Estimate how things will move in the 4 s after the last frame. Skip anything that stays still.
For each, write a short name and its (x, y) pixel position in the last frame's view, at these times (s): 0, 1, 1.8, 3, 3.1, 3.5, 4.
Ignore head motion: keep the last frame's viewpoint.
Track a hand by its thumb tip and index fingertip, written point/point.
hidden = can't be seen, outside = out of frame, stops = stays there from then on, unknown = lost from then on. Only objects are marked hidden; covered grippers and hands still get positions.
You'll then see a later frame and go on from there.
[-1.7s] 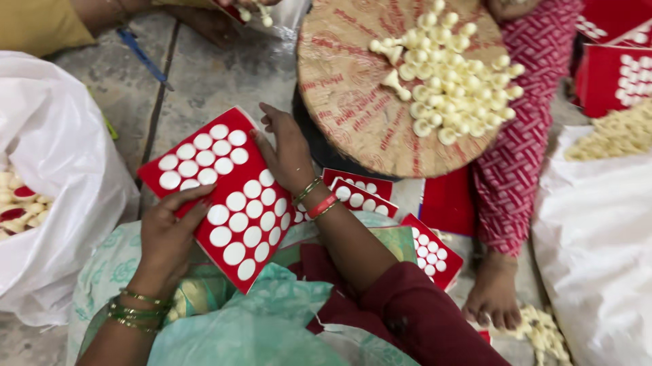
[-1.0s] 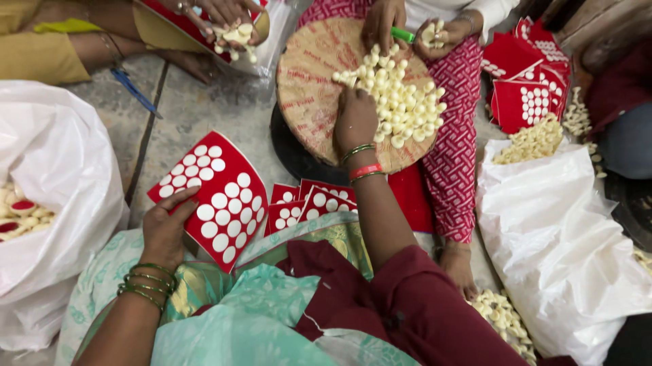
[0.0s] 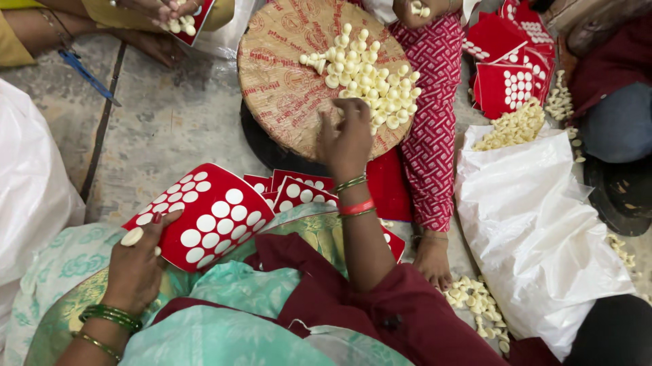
red sticker sheet with white circles: (202, 213) (222, 186) (207, 185) (247, 242) (249, 243) (264, 242) (282, 237)
cream chess piece: (132, 238) (152, 223) (123, 226) (163, 239) (168, 240) (185, 228) (216, 209)
cream chess piece: hidden (166, 207) (134, 200) (175, 206) (179, 206) (199, 196) (232, 188)
left hand: (158, 219)/(177, 212) (175, 207)/(196, 199) (166, 198)/(167, 201) (215, 219)/(204, 208) (221, 219)/(210, 209) (234, 217)/(226, 203) (259, 210)/(247, 200)
right hand: (323, 118)/(335, 105) (186, 233)/(185, 215) (265, 155)/(267, 138) (229, 228)/(223, 195) (233, 229)/(224, 197) (250, 220)/(240, 195) (275, 208)/(266, 191)

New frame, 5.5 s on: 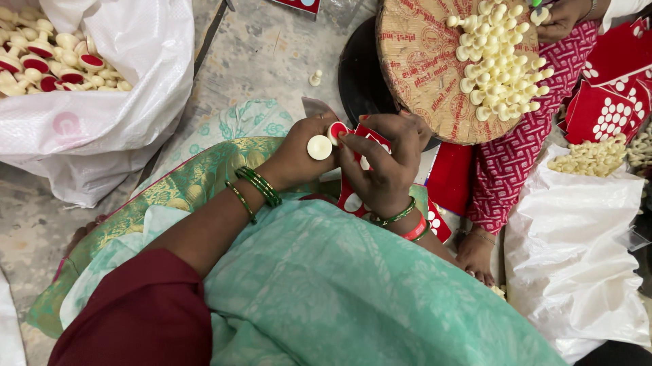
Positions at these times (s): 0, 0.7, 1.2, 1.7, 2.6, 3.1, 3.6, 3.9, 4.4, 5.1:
red sticker sheet with white circles: (359, 168) (355, 176) (347, 182) (341, 144) (331, 124) (328, 159) (327, 162) (326, 162) (329, 163) (327, 170)
cream chess piece: (319, 147) (315, 153) (311, 161) (264, 136) (287, 132) (289, 138) (296, 146) (293, 147) (306, 136) (307, 135)
cream chess piece: (338, 132) (337, 140) (328, 145) (284, 116) (303, 109) (307, 118) (313, 126) (312, 129) (317, 121) (319, 122)
left hand: (343, 157)/(343, 145) (344, 162)/(349, 138) (337, 163)/(344, 144) (315, 141)/(316, 128) (323, 129)/(316, 126) (325, 136)/(318, 130) (329, 138)/(321, 123) (327, 147)/(320, 134) (321, 141)/(315, 130) (320, 140)/(318, 131)
right hand: (341, 144)/(347, 139) (342, 145)/(340, 119) (338, 125)/(334, 133) (380, 128)/(382, 118) (329, 143)/(339, 113) (328, 149)/(327, 138) (333, 145)/(326, 138) (345, 146)/(339, 143) (356, 131)/(361, 126) (315, 141)/(317, 142)

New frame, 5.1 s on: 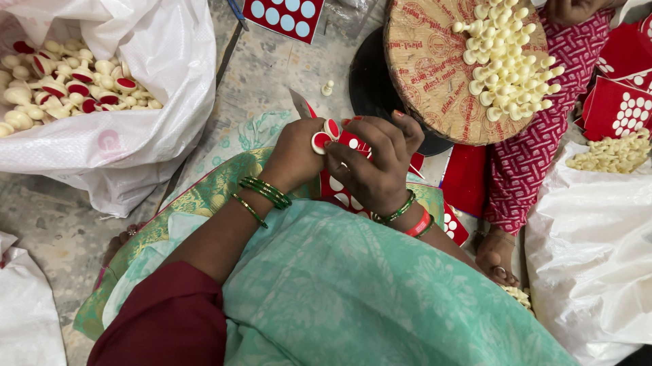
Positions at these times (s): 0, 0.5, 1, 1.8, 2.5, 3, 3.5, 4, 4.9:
red sticker sheet with white circles: (341, 175) (344, 172) (341, 182) (333, 146) (351, 155) (359, 170) (354, 164) (365, 167) (350, 155)
cream chess piece: (321, 142) (328, 149) (324, 155) (277, 124) hidden hidden hidden hidden hidden
cream chess piece: (332, 129) (339, 132) (339, 142) (294, 106) hidden hidden hidden hidden hidden
cream chess piece: (327, 88) (327, 88) (327, 88) (327, 88) (327, 88) (342, 53) (360, 9) (451, 29) (285, 87)
left hand: (334, 147)/(331, 138) (342, 149)/(342, 137) (339, 155)/(336, 141) (303, 127)/(298, 120) (305, 68)/(305, 60) (309, 96)/(304, 82) (361, 23)/(345, 14) (457, 54)/(460, 49) (311, 89)/(296, 90)
right hand: (330, 146)/(332, 147) (333, 151)/(334, 123) (322, 154)/(327, 141) (361, 137)/(353, 132) (382, 150)/(383, 145) (392, 159)/(398, 152) (387, 152)/(392, 146) (390, 148)/(396, 141) (384, 138)/(390, 130)

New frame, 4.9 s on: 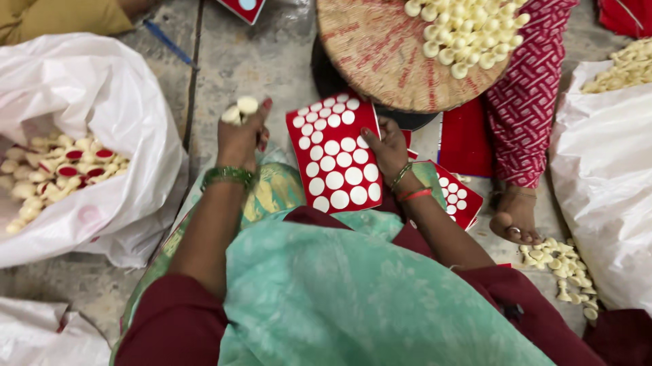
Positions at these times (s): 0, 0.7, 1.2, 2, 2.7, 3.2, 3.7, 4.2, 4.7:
red sticker sheet with white circles: (334, 153) (301, 112) (282, 121) (293, 148) (300, 149) (307, 146) (307, 141) (314, 147) (319, 161)
cream chess piece: (231, 115) (221, 150) (205, 148) (233, 155) (241, 153) (256, 151) (262, 149) (263, 150) (274, 149)
cream chess piece: (248, 105) (258, 139) (242, 133) (272, 144) (278, 145) (292, 143) (296, 140) (299, 147) (302, 158)
left hand: (270, 103)/(258, 108) (290, 131)/(256, 140) (275, 128)/(247, 133) (296, 139)/(265, 146) (306, 147)/(277, 146) (311, 147)/(285, 146) (305, 148)/(288, 146) (315, 143)/(287, 146) (318, 150)/(295, 150)
right hand: (361, 127)/(367, 116) (346, 102)/(356, 82) (322, 110)/(341, 69) (312, 142)/(302, 135) (339, 123)/(329, 123) (291, 145)/(304, 148) (290, 150)/(298, 152) (302, 156)/(297, 134) (302, 143)/(311, 149)

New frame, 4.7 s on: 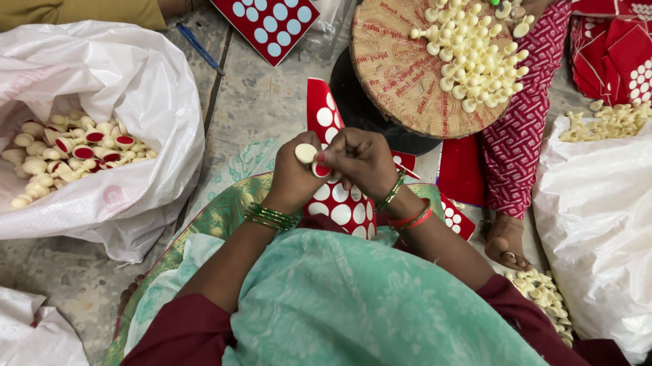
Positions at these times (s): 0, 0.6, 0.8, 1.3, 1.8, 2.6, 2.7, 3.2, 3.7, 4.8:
red sticker sheet with white circles: (336, 173) (211, 109) (69, 85) (64, 81) (355, 142) (353, 173) (351, 173) (327, 167) (327, 176) (349, 146)
cream chess piece: (306, 154) (122, 119) (155, 123) (230, 131) (296, 139) (321, 164) (318, 164) (297, 146) (313, 154) (322, 156)
cream chess piece: (321, 168) (148, 117) (15, 127) hidden hidden hidden hidden hidden hidden hidden
left hand: (336, 162)/(315, 160) (169, 104)/(160, 99) (34, 100)/(40, 89) (38, 99)/(41, 77) (323, 135)/(315, 130) (337, 174)/(330, 161) (333, 173)/(324, 167) (316, 152)/(320, 147) (317, 160)/(319, 137) (320, 164)/(332, 141)
right hand: (325, 153)/(332, 160) (361, 138)/(362, 130) (341, 148)/(339, 140) (337, 151)/(335, 144) (386, 120)/(383, 103) (354, 143)/(358, 132) (352, 139)/(357, 127) (320, 169)/(329, 134) (327, 165)/(331, 142) (340, 159)/(344, 151)

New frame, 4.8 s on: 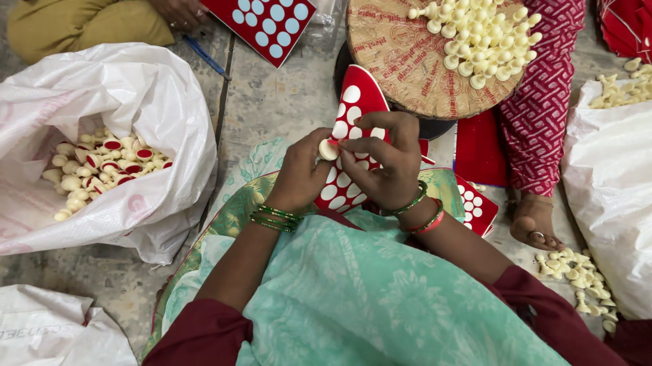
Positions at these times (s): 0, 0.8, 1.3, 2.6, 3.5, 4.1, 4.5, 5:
red sticker sheet with white circles: (354, 137) (353, 137) (346, 136) (348, 174) (344, 158) (344, 138) (342, 151) (334, 144)
cream chess piece: (329, 149) (330, 151) (319, 155) (316, 126) hidden hidden hidden hidden
cream chess piece: hidden hidden hidden hidden (454, 49) (301, 136) (296, 140) (287, 132)
left hand: (327, 158)/(337, 133) (325, 161)/(334, 132) (322, 159)/(329, 137) (322, 149)/(310, 118) (314, 146)/(316, 141) (315, 139)/(322, 127) (318, 136)/(325, 129) (311, 133)/(314, 128)
right hand: (344, 151)/(346, 142) (342, 160)/(343, 151) (342, 176)/(328, 163) (307, 137)/(305, 125) (450, 59)/(455, 45) (316, 152)/(319, 136) (352, 113)/(355, 99) (344, 118)/(345, 103)

